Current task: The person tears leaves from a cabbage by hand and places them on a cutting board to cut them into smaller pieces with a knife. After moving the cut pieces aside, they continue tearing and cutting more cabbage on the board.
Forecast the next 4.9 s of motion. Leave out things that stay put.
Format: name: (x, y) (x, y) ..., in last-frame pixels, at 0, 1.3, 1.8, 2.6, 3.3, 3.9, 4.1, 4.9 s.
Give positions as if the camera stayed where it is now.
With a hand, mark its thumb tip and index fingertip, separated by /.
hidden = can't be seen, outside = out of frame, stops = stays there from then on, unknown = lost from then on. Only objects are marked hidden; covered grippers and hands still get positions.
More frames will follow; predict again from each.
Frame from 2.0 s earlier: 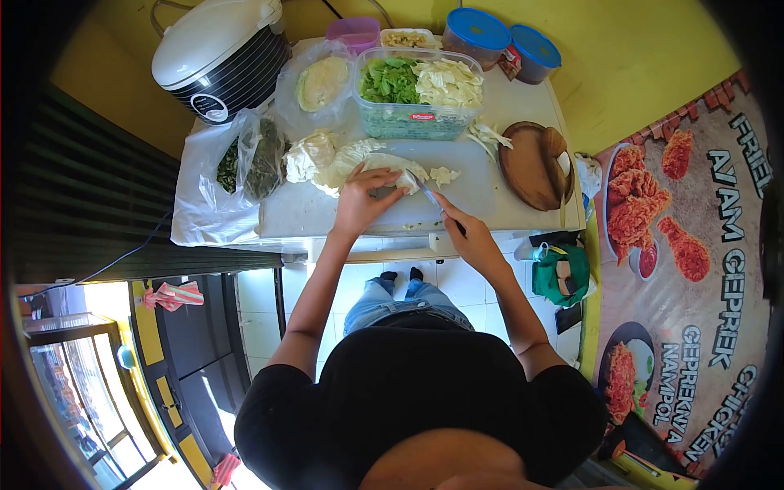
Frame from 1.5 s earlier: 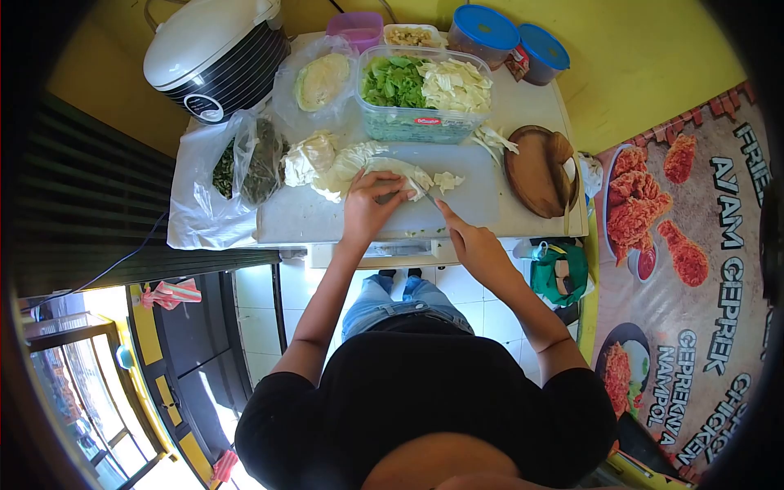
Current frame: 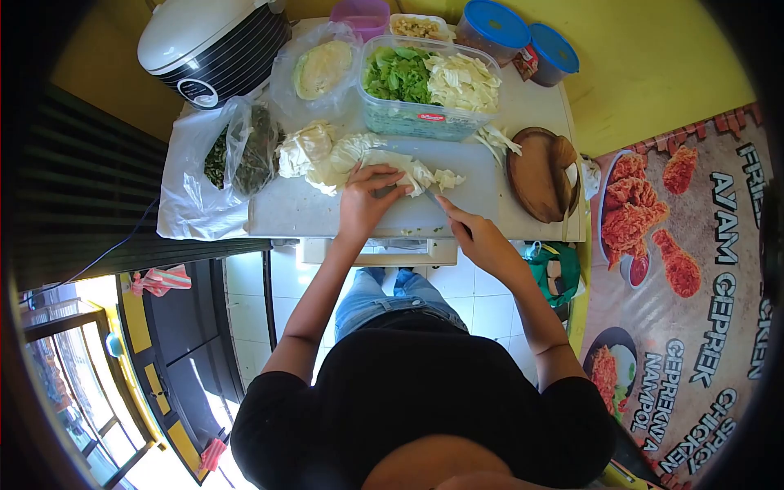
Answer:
black-handled kitchen knife: (442, 202) (433, 188) (433, 194) (431, 186) (427, 189) (429, 185) (426, 187) (445, 195)
right hand: (452, 226)/(440, 200) (442, 208)/(435, 178) (443, 213)/(434, 183) (439, 202)/(430, 181) (435, 211)/(430, 179) (436, 204)/(447, 211) (430, 204)/(443, 208) (449, 221)/(458, 228)

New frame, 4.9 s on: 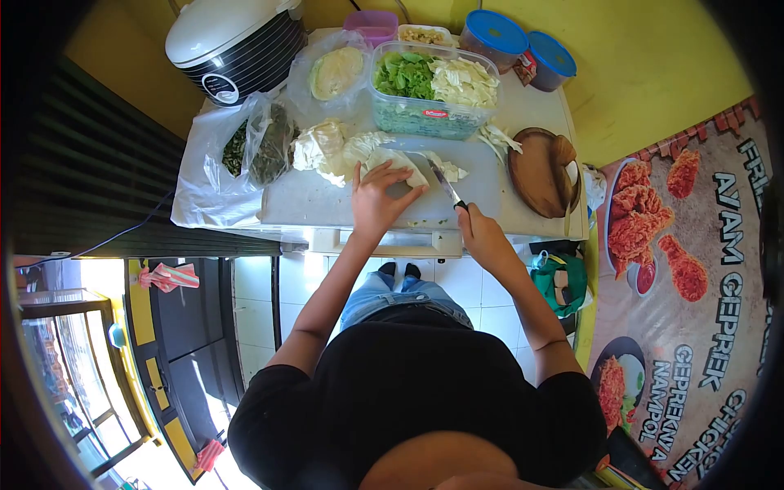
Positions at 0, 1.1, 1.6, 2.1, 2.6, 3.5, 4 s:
black-handled kitchen knife: (450, 189) (436, 199) (436, 209) (434, 205) (440, 211) (442, 210) (443, 217)
right hand: (453, 212)/(462, 221) (439, 218)/(449, 219) (439, 231)/(446, 223) (436, 226)/(444, 218) (443, 233)/(453, 231) (447, 232)/(456, 228) (448, 241)/(456, 233)

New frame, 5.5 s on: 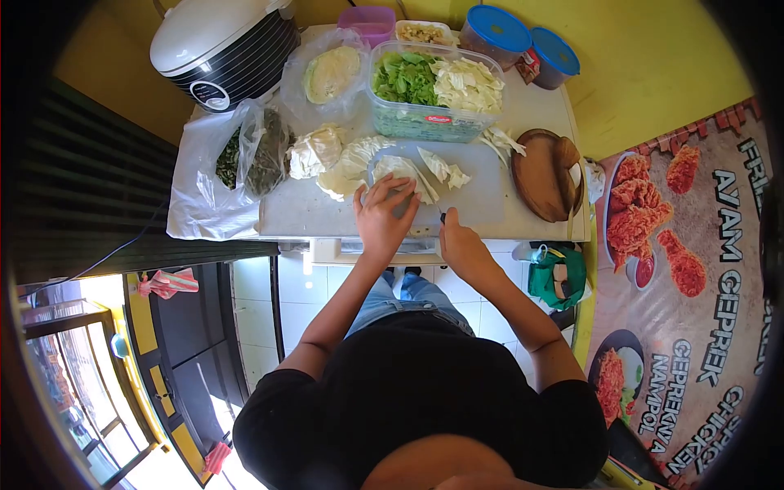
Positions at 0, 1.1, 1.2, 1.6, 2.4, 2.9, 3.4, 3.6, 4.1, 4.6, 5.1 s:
black-handled kitchen knife: (437, 208) (436, 200) (443, 205) (444, 167) (558, 128) (497, 179) (473, 179) (466, 199) (463, 207) (454, 207) (446, 202)
tapered strip of cabbage leaves: (434, 163) (434, 163) (434, 163) (434, 163) (434, 163) (434, 163) (438, 171) (433, 185) stops
right hand: (439, 227)/(447, 221) (444, 228)/(454, 223) (453, 231)/(462, 229) (439, 194)/(449, 185) (535, 147)/(538, 143) (491, 200)/(484, 198) (476, 200)/(470, 196) (475, 221)/(468, 221) (471, 227)/(468, 235) (457, 228)/(463, 233) (446, 225)/(456, 225)

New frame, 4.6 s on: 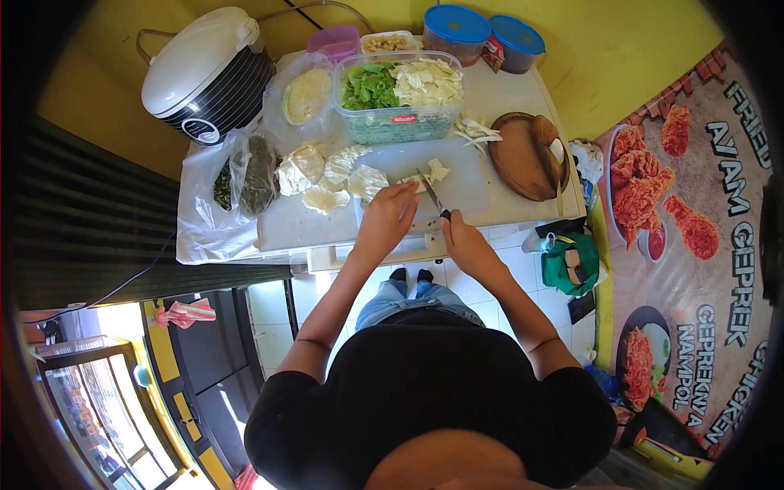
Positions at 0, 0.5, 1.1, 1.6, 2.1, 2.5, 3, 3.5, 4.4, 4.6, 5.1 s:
black-handled kitchen knife: (436, 201) (429, 198) (442, 200) (428, 201) (423, 200) (443, 213) (443, 195) (452, 191) (428, 194) (424, 193) (440, 205)
tapered strip of cabbage leaves: (414, 184) (415, 184) (409, 186) (400, 189) (394, 191) (385, 196) (398, 187) (411, 179) (406, 182) (405, 180) (399, 183)
left hand: (415, 201)/(416, 185) (410, 195)/(413, 184) (404, 194)/(400, 183) (407, 196)/(399, 184) (404, 194)/(398, 185) (399, 190)/(395, 179) (410, 188)/(413, 179) (413, 183)/(408, 171) (403, 183)/(398, 177) stops
right hand: (441, 220)/(450, 225) (432, 219)/(442, 219) (447, 220)/(455, 226) (435, 221)/(447, 223) (429, 221)/(440, 217) (451, 232)/(461, 232) (452, 214)/(459, 219) (459, 211)/(463, 221) (434, 216)/(445, 217) (429, 214)/(441, 214) (451, 221)/(456, 235)

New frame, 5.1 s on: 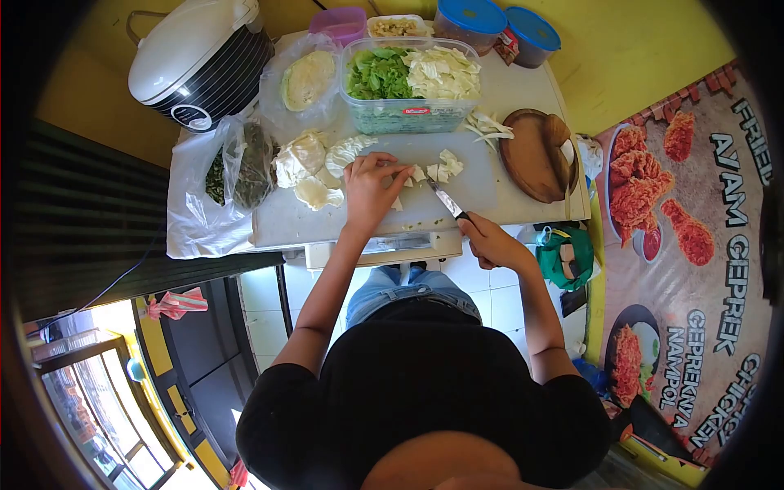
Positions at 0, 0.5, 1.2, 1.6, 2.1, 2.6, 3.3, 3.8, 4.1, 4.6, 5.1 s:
black-handled kitchen knife: (448, 203) (427, 203) (433, 183) (404, 191) (405, 195) (439, 219) (455, 185) (439, 186) (444, 192) (431, 189) (430, 190)
left hand: (408, 174)/(404, 170) (378, 188)/(379, 169) (390, 199)/(393, 185) (387, 195)/(386, 183) (388, 192)/(385, 185) (385, 190)/(387, 177) (416, 175)/(407, 160) (402, 192)/(404, 180) (402, 192)/(405, 179) (399, 192)/(402, 183) (400, 193)/(401, 185)
right hand: (460, 221)/(464, 235) (437, 216)/(444, 227) (437, 202)/(437, 215) (407, 216)/(419, 216) (408, 216)/(420, 214) (448, 244)/(455, 243) (462, 205)/(464, 215) (445, 209)/(455, 211) (453, 214)/(463, 216) (444, 211)/(452, 217) (438, 214)/(449, 215)

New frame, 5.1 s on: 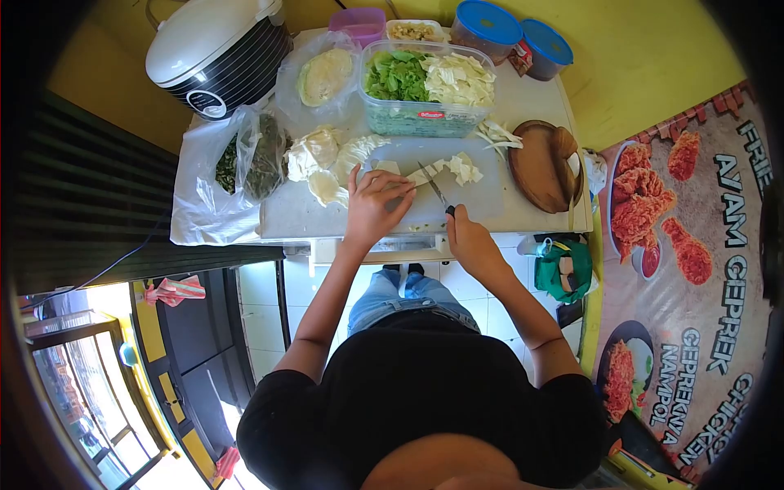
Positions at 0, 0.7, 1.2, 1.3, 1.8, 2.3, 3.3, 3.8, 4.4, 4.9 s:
black-handled kitchen knife: (439, 194) (445, 207) (440, 195) (438, 194) (436, 192) (442, 201) (440, 203) (437, 203) (492, 194) (511, 184)
left hand: (410, 194)/(411, 186) (409, 192)/(412, 185) (409, 195)/(413, 185) (411, 197)/(414, 186) (411, 194)/(412, 182) (414, 198)/(407, 184) (411, 196)/(413, 188) (411, 196)/(412, 189) (444, 188)/(444, 167) (468, 197)/(474, 175)
right hand: (445, 217)/(455, 219) (449, 228)/(458, 227) (447, 216)/(454, 222) (445, 216)/(454, 222) (443, 215)/(452, 212) (450, 223)/(459, 224) (449, 226)/(459, 227) (444, 226)/(453, 224) (496, 217)/(493, 230) (513, 206)/(507, 218)

